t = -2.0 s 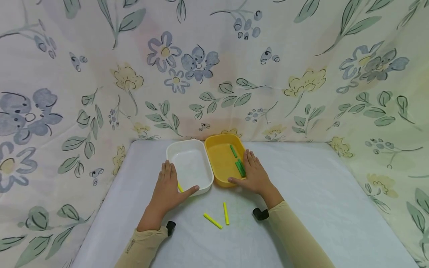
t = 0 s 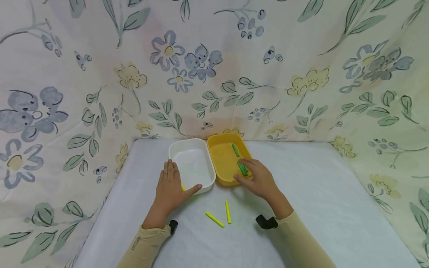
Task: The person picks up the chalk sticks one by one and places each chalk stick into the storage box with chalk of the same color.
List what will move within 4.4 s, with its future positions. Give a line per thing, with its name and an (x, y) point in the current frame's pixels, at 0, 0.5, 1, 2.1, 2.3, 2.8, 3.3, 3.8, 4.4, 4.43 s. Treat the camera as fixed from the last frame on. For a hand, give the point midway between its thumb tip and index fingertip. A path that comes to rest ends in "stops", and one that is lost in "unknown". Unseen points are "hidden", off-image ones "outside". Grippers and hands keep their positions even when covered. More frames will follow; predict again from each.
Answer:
right hand: (236, 169) (232, 183) (230, 195) (227, 215) (227, 216) (227, 216) (227, 217) (227, 218) (224, 215) (223, 215)

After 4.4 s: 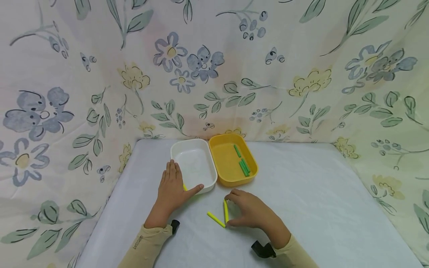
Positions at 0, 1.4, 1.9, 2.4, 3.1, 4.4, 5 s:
yellow chalk stick: (227, 212) (218, 180) (214, 174) (212, 173) (192, 173) stops
right hand: (225, 215) (217, 183) (213, 177) (211, 176) (212, 177) (217, 203) (218, 216)

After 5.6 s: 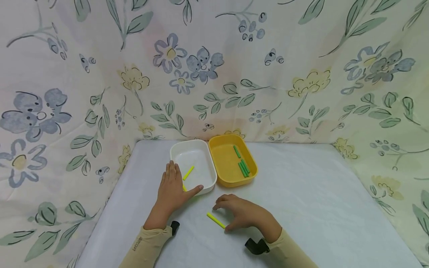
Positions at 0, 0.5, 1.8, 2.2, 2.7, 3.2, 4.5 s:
yellow chalk stick: (216, 221) (216, 221) (216, 221) (216, 222) (215, 219) (213, 208) (216, 188)
right hand: (218, 223) (216, 225) (214, 225) (214, 226) (212, 222) (211, 211) (214, 189)

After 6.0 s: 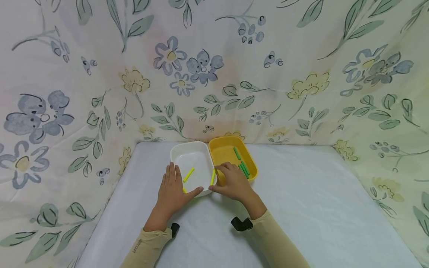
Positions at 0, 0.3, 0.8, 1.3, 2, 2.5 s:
yellow chalk stick: (213, 177) (212, 178) (191, 183) stops
right hand: (211, 179) (211, 179) (211, 179) (211, 180) (225, 183) (241, 190)

